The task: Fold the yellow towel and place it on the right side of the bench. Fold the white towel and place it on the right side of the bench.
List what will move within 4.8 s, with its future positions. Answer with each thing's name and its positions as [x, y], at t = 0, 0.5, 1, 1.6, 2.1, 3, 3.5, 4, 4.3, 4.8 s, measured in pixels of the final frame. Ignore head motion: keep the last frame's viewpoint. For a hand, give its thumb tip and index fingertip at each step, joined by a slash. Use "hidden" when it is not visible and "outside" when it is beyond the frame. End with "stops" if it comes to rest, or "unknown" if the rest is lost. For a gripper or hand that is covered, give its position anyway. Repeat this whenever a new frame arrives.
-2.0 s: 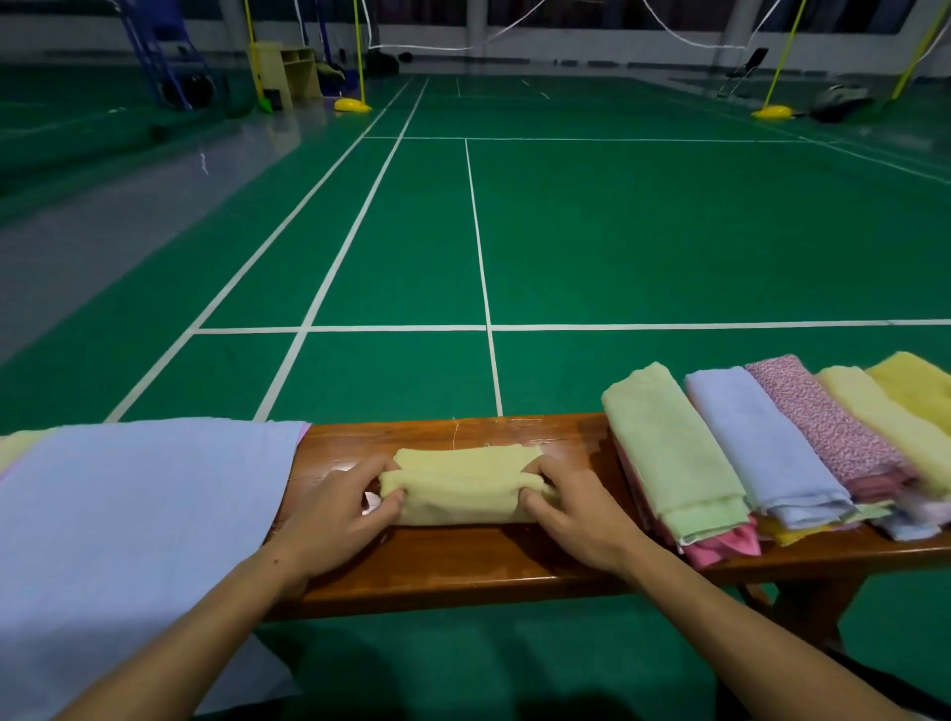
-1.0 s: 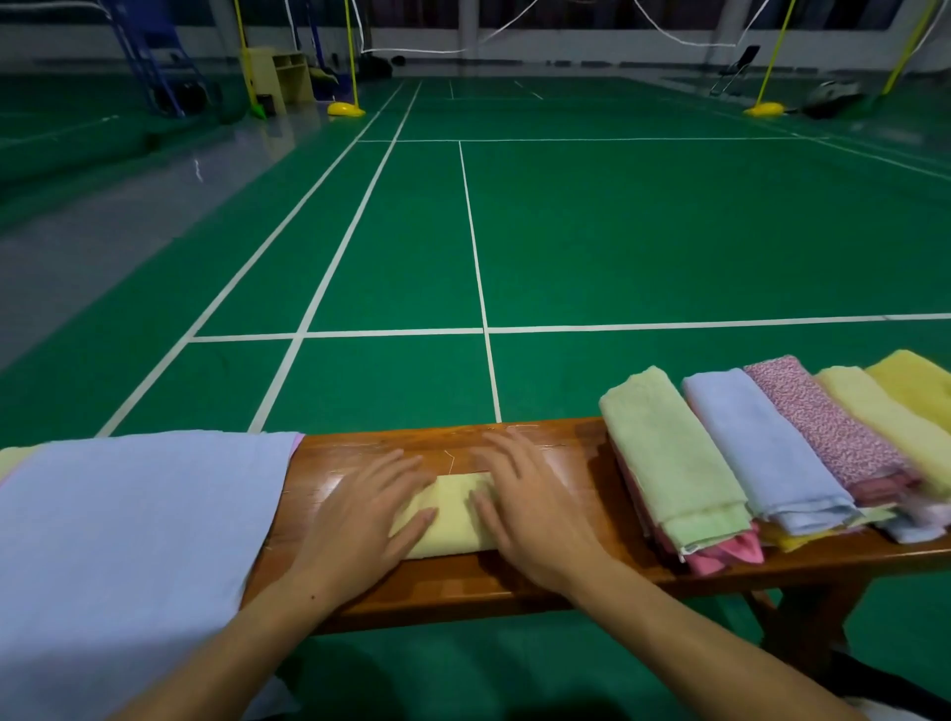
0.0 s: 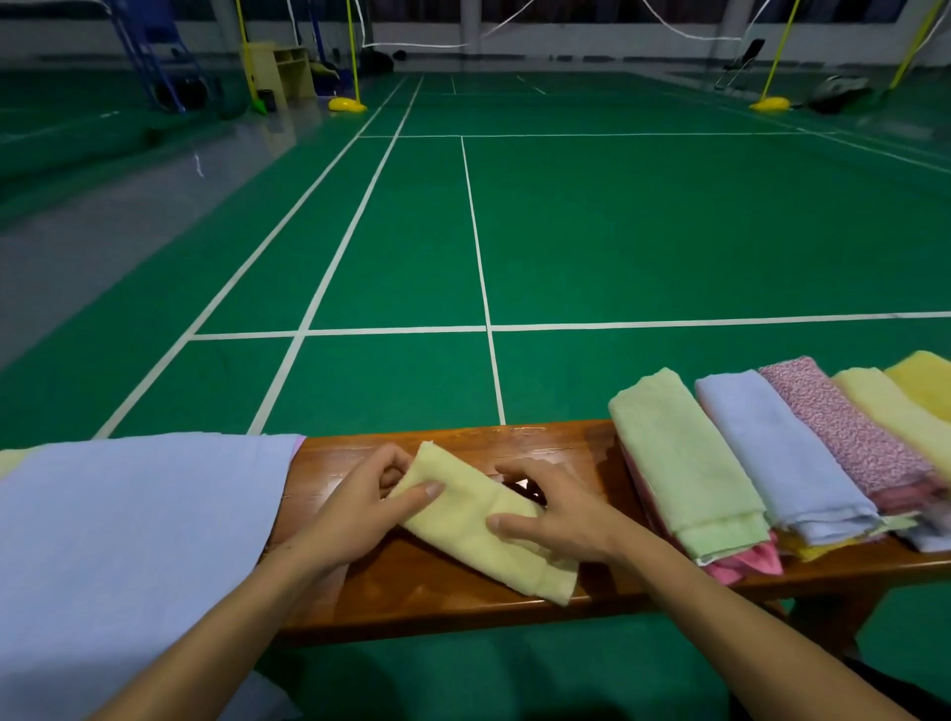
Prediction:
pale yellow towel: [478, 522] [523, 511] [699, 446] [725, 441] [722, 443] stops
bluish-white towel: [131, 556] [131, 556] [131, 556] [131, 556] [131, 556] [131, 556] [87, 615] [123, 609] [300, 585] [456, 550]
left hand: [442, 484]/[427, 475] [483, 428]/[468, 440] [689, 420]/[667, 372] [728, 424]/[711, 387] [720, 424]/[700, 390] [333, 479]/[334, 459] [101, 547]/[83, 519] [110, 533]/[89, 511] [273, 532]/[258, 501] [383, 511]/[364, 479]
right hand: [485, 519]/[493, 464] [546, 529]/[535, 446] [712, 451]/[695, 418] [744, 432]/[733, 416] [737, 422]/[736, 417] [420, 487]/[423, 470] [251, 521]/[268, 549] [310, 448]/[306, 465] [459, 431]/[456, 444] [565, 480]/[575, 465]

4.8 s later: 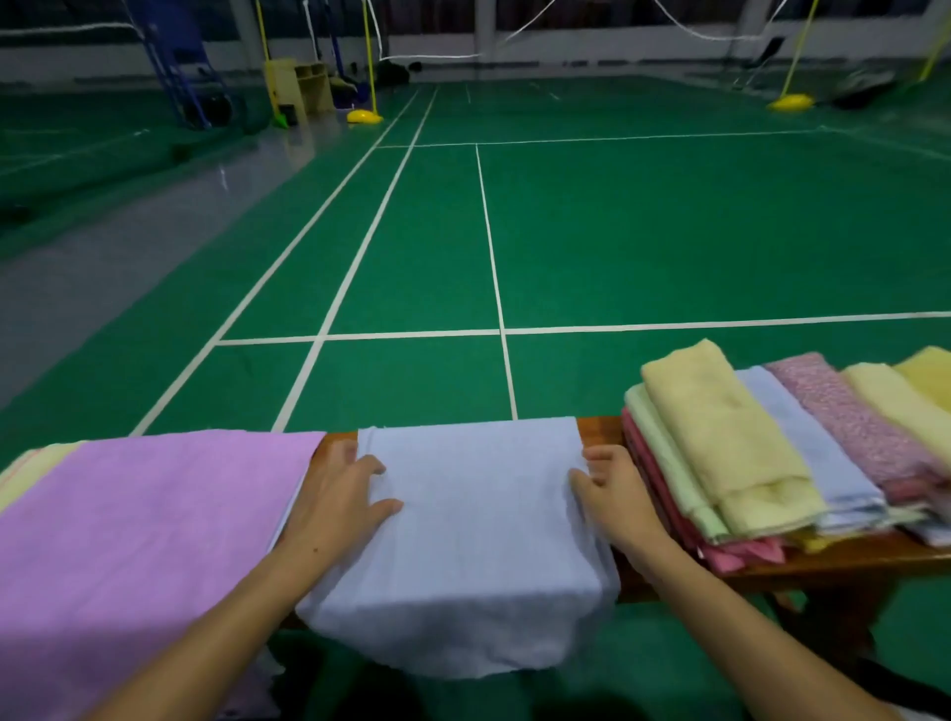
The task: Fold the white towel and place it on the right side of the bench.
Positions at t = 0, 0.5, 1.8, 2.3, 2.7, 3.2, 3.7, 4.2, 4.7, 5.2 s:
bluish-white towel: [468, 535] [485, 552] [476, 456] [434, 557] [433, 569] [430, 498] [442, 510] [453, 527] [453, 507] [446, 519]
left hand: [400, 500]/[381, 470] [374, 472]/[383, 458] [303, 265]/[282, 289] [211, 250]/[223, 326] [291, 341]/[278, 391] [345, 384]/[326, 425] [366, 424]/[368, 399] [478, 519]/[485, 506] [509, 488]/[534, 445] [491, 487]/[495, 483]
right hand: [573, 473]/[584, 458] [580, 474]/[573, 464] [662, 274]/[669, 295] [697, 247]/[744, 330] [579, 350]/[601, 381] [540, 388]/[554, 419] [560, 442]/[562, 410] [562, 538]/[603, 550] [517, 517]/[526, 483] [508, 537]/[513, 475]

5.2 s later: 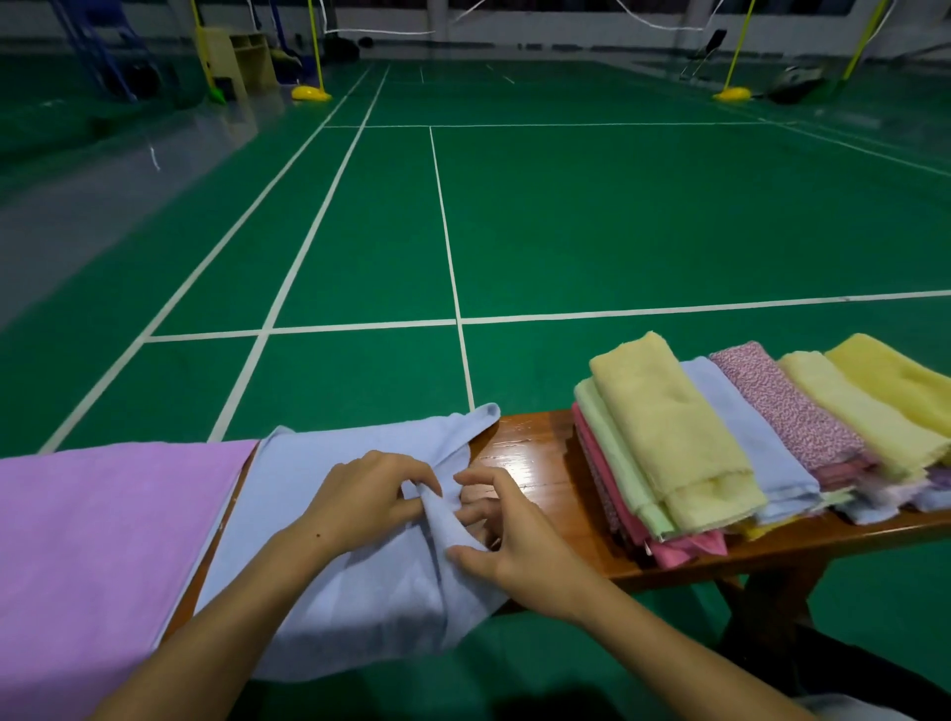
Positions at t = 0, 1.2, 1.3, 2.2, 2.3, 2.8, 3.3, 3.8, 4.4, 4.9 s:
bluish-white towel: [364, 553] [360, 540] [355, 539] [378, 481] [399, 463] [425, 407] [436, 533] [435, 519] [432, 541] [430, 534]
left hand: [435, 494]/[439, 490] [389, 463]/[382, 449] [380, 464]/[371, 448] [341, 366]/[311, 370] [339, 346]/[303, 329] [307, 309]/[287, 293] [360, 394]/[350, 391] [376, 405]/[373, 397] [357, 489]/[368, 467] [385, 539]/[381, 525]
right hand: [450, 550]/[456, 482] [451, 448]/[441, 444] [443, 445]/[433, 444] [480, 361]/[463, 338] [481, 335]/[469, 282] [511, 288]/[517, 289] [477, 379]/[489, 377] [462, 400]/[465, 409] [489, 486]/[487, 486] [466, 500]/[463, 502]

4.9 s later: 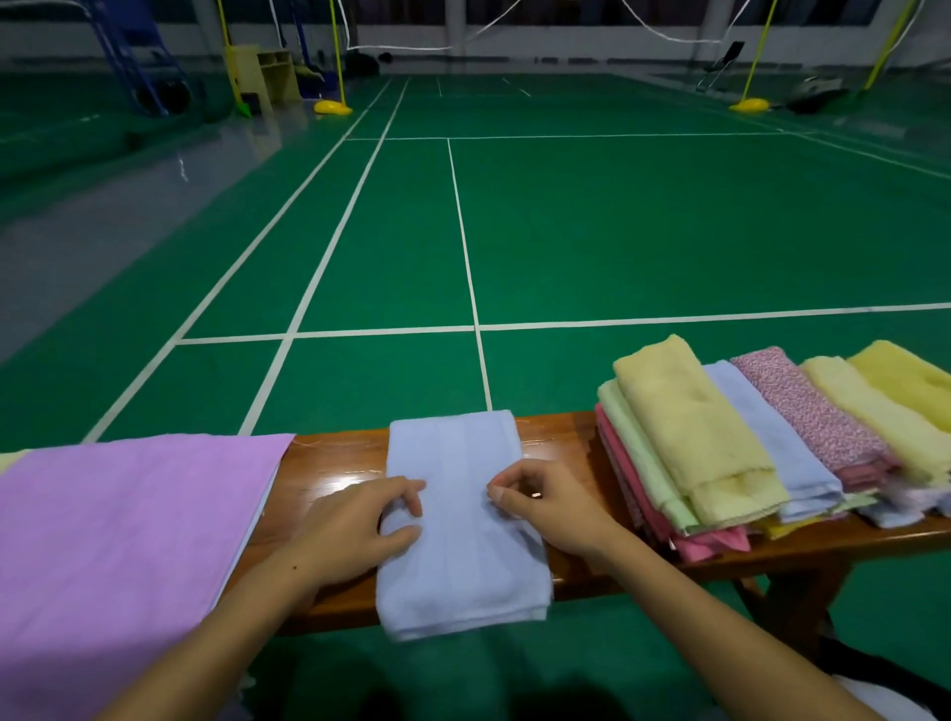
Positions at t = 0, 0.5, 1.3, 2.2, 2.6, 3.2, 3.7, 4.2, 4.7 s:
bluish-white towel: [461, 523] [457, 508] [450, 475] [456, 516] [456, 503] [450, 505] [464, 500] [458, 495] [455, 498]
left hand: [419, 526]/[414, 514] [420, 576]/[409, 544] [410, 516]/[406, 515] [407, 475]/[416, 475] [401, 446]/[406, 449] [427, 462]/[422, 440] [424, 520]/[424, 467] [409, 561]/[422, 522] [397, 473]/[391, 491]
right hand: [494, 492]/[492, 494] [505, 547]/[506, 525] [500, 522]/[504, 506] [508, 501]/[501, 493] [507, 454]/[509, 468] [476, 462]/[483, 435] [520, 482]/[511, 449] [517, 558]/[496, 505] [515, 471]/[535, 487]

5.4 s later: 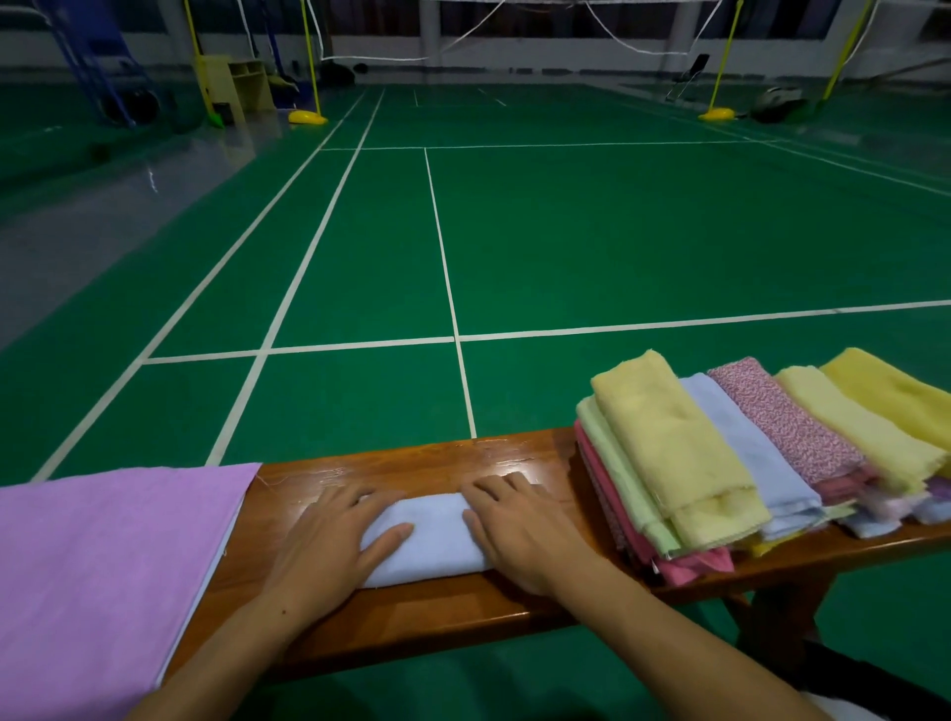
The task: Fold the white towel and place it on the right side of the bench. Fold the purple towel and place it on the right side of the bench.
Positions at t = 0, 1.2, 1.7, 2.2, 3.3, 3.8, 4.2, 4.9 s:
bluish-white towel: [431, 537] [468, 511] [698, 443] [738, 429] stops
purple towel: [97, 583] [97, 583] [97, 583] [97, 583] [97, 583] outside [54, 654] [418, 568]
left hand: [406, 523]/[400, 491] [426, 434]/[404, 433] [659, 359]/[617, 354] [721, 412]/[682, 388] [93, 621]/[80, 603] [25, 646]/outside [9, 604]/[6, 567] [357, 548]/[321, 496]
right hand: [467, 511]/[466, 482] [493, 514]/[474, 459] [739, 451]/[726, 422] [751, 432]/[728, 414] [219, 596]/[233, 591] [175, 583]/[176, 616] [231, 494]/[218, 507] [523, 477]/[528, 488]

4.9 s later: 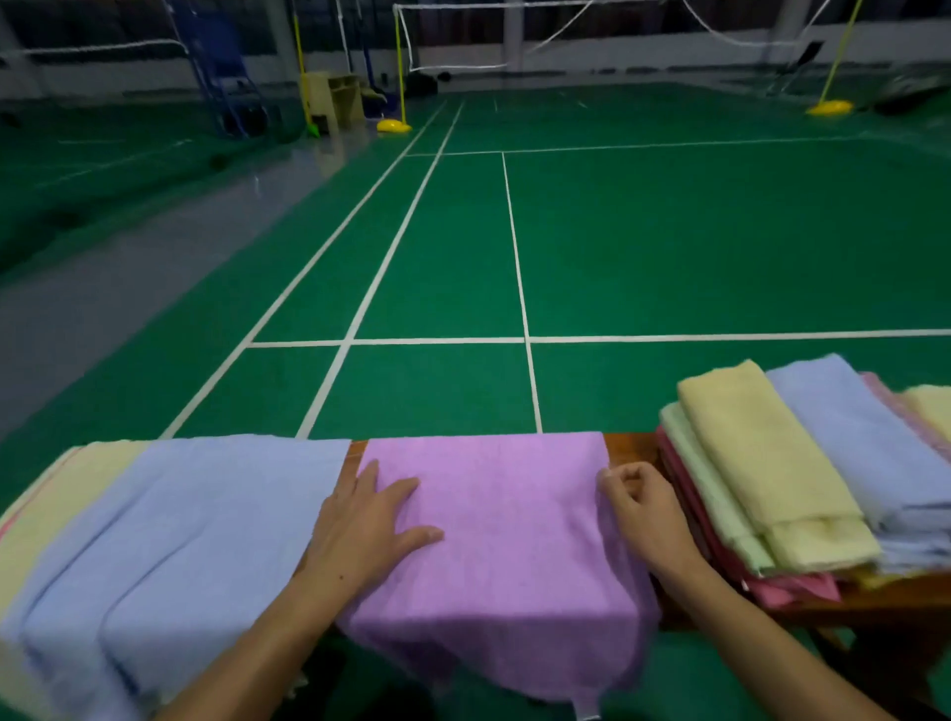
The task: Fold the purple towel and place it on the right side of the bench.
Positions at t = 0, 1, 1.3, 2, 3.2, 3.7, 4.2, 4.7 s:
purple towel: [498, 553] [495, 556] [490, 546] [491, 505] [472, 550] [474, 542] [477, 542] [463, 541]
left hand: [443, 526]/[410, 475] [380, 467]/[379, 429] [361, 424]/[353, 401] [307, 291]/[296, 322] [366, 395]/[365, 426] [384, 420]/[377, 394] [430, 493]/[441, 475] [520, 525]/[533, 499]
right hand: [606, 478]/[611, 489] [615, 443]/[618, 414] [623, 422]/[632, 379] [710, 298]/[721, 345] [605, 404]/[612, 432] [589, 444]/[612, 412] [592, 525]/[626, 536] [571, 555]/[562, 531]

